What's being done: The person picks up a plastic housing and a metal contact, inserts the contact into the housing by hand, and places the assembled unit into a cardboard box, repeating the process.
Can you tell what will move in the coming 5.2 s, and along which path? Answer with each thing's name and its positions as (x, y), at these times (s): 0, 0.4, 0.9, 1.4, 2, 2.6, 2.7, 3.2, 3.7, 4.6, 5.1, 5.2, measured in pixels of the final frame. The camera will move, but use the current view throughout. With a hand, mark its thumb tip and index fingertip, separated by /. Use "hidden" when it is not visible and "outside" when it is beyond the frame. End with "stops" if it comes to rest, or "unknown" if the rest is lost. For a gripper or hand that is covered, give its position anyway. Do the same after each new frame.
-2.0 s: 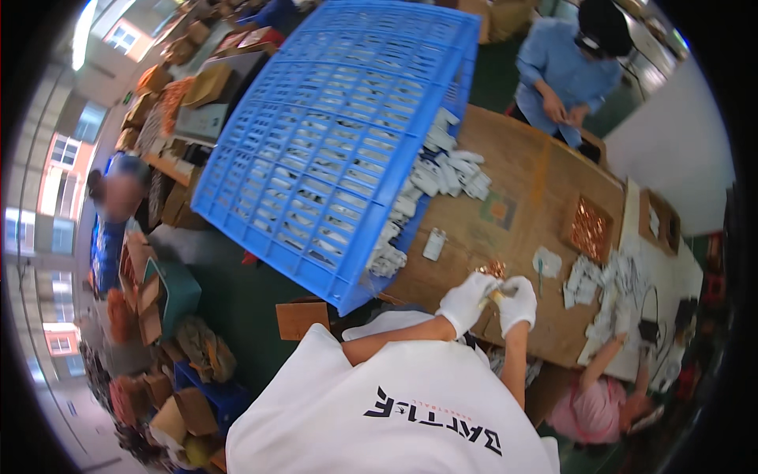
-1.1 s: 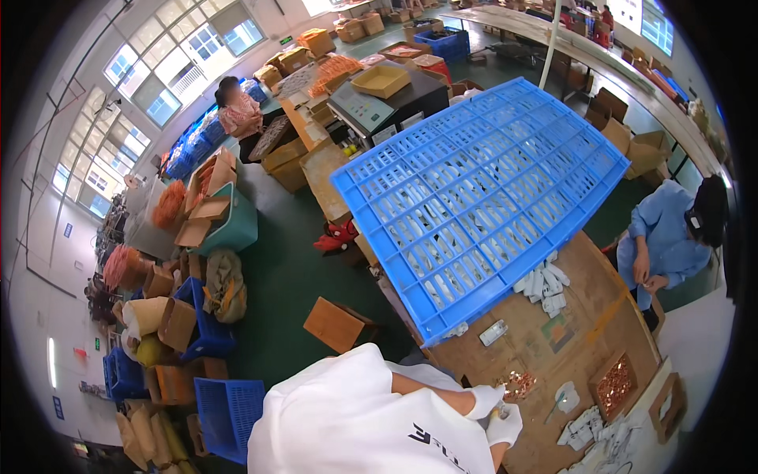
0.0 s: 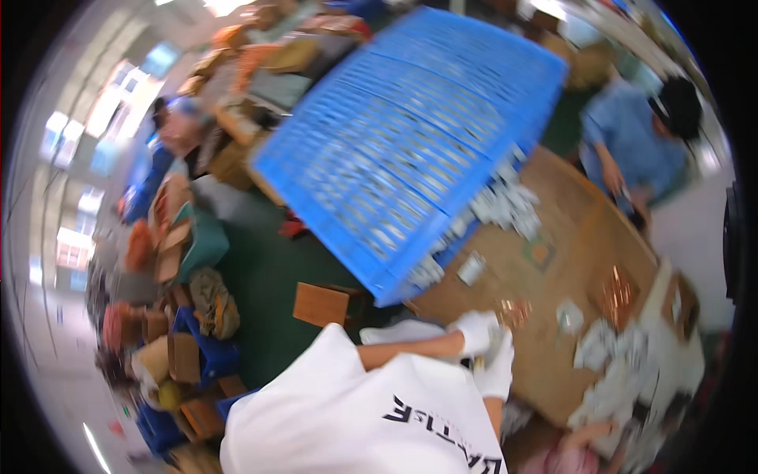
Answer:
white plastic housing: (491, 330) (485, 325) (494, 320) (503, 324) (482, 325) (513, 337) (544, 337) hidden hidden hidden hidden hidden
white plastic housing: hidden hidden hidden hidden hidden hidden hidden hidden hidden (474, 236) (462, 315) (457, 322)
left hand: (491, 335)/(492, 329) (484, 329)/(493, 320) (486, 322)/(492, 315) (503, 324)/(512, 318) (488, 324)/(491, 326) (496, 325)/(492, 328) (487, 317)/(484, 317) (447, 219)/(448, 207) (442, 215)/(440, 206) (480, 245)/(475, 223) (474, 305)/(483, 298) (472, 314)/(478, 310)
right hand: (479, 352)/(500, 329) (476, 356)/(493, 332) (474, 347)/(498, 320) (490, 345)/(509, 322) (468, 346)/(478, 334) (506, 342)/(510, 334) (538, 341)/(543, 336) (549, 312)/(548, 303) (515, 307)/(516, 307) (528, 304)/(526, 305) stops

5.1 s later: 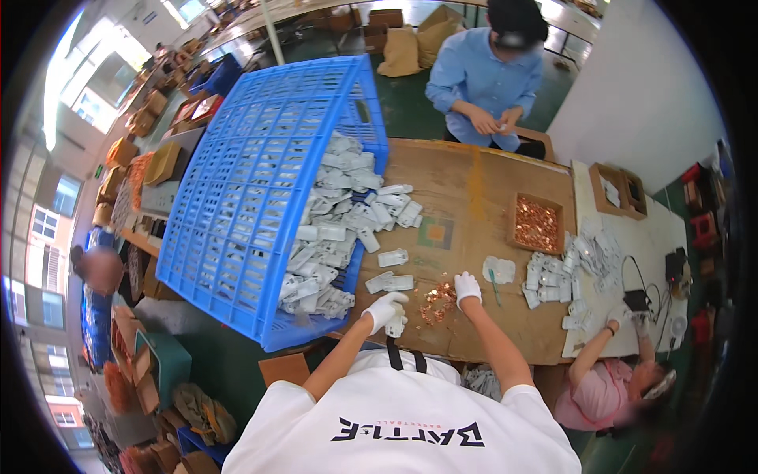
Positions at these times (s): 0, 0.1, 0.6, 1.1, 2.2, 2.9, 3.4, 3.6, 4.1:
white plastic housing: (396, 325) (395, 333) (372, 349) (374, 336) (402, 322) (381, 349) (389, 354) (391, 357) (405, 329)
left hand: (402, 311)/(408, 301) (404, 320)/(409, 314) (362, 349)/(366, 342) (374, 342)/(384, 324) (403, 325)/(409, 312) (383, 354)/(386, 347) (391, 354)/(391, 348) (393, 360)/(390, 353) (406, 329)/(411, 324)
right hand: (459, 285)/(458, 282) (462, 284)/(462, 284) (461, 291)/(461, 291) (449, 292)/(452, 294) (408, 326)/(410, 323) (386, 354)/(391, 346) (385, 361)/(392, 353) (384, 365)/(390, 358) (397, 352)/(408, 330)

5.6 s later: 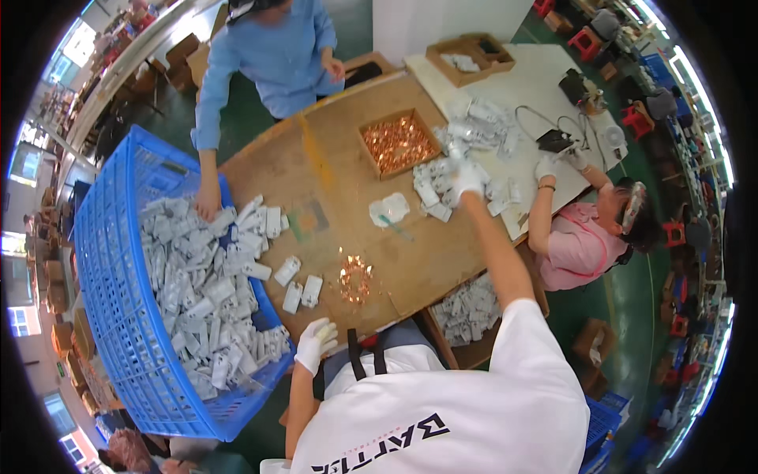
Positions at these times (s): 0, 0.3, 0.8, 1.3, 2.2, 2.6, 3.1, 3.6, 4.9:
white plastic housing: (293, 297) (293, 297) (295, 299) (307, 314) (340, 350) (352, 348) (336, 355) (314, 336) (298, 331)
white plastic housing: (311, 290) (311, 290) (311, 290) (311, 290) (311, 290) (311, 290) (311, 290) (311, 290) (369, 305)
left hand: (322, 328)/(323, 322) (314, 355)/(315, 351) (298, 302)/(284, 290) (269, 293)/(281, 283) (355, 346)/(349, 326) (366, 346)/(359, 331) (350, 354)/(337, 337) (311, 325)/(304, 319) (377, 318)/(375, 303)
right hand: (445, 176)/(450, 166) (400, 210)/(399, 206) (392, 224)/(384, 223) (388, 219)/(383, 219) (402, 200)/(398, 195) (370, 287)/(365, 287) (352, 349)/(345, 344) (361, 337)/(359, 334) (378, 324)/(380, 318)

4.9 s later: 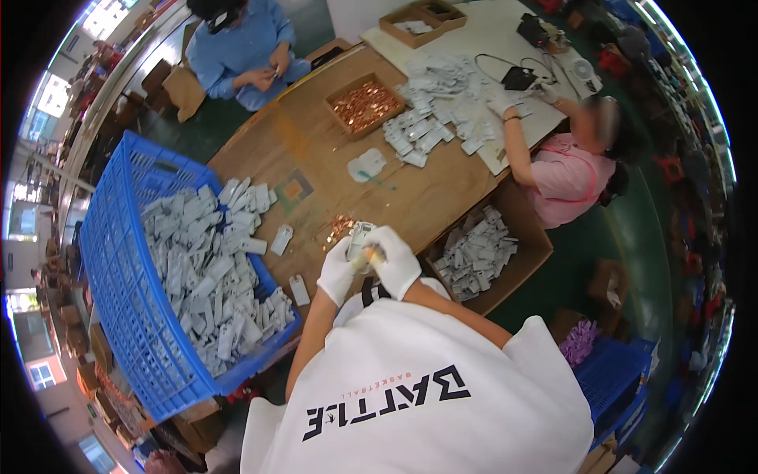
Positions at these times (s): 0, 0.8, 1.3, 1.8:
white plastic housing: (360, 239) (384, 253) (353, 287) (332, 294)
left hand: (370, 252)/(367, 239) (397, 270)/(391, 245) (354, 290)/(348, 276) (324, 298)/(323, 288)
right hand: (369, 252)/(369, 245) (389, 254)/(396, 235) (361, 288)/(357, 277) (335, 296)/(338, 286)

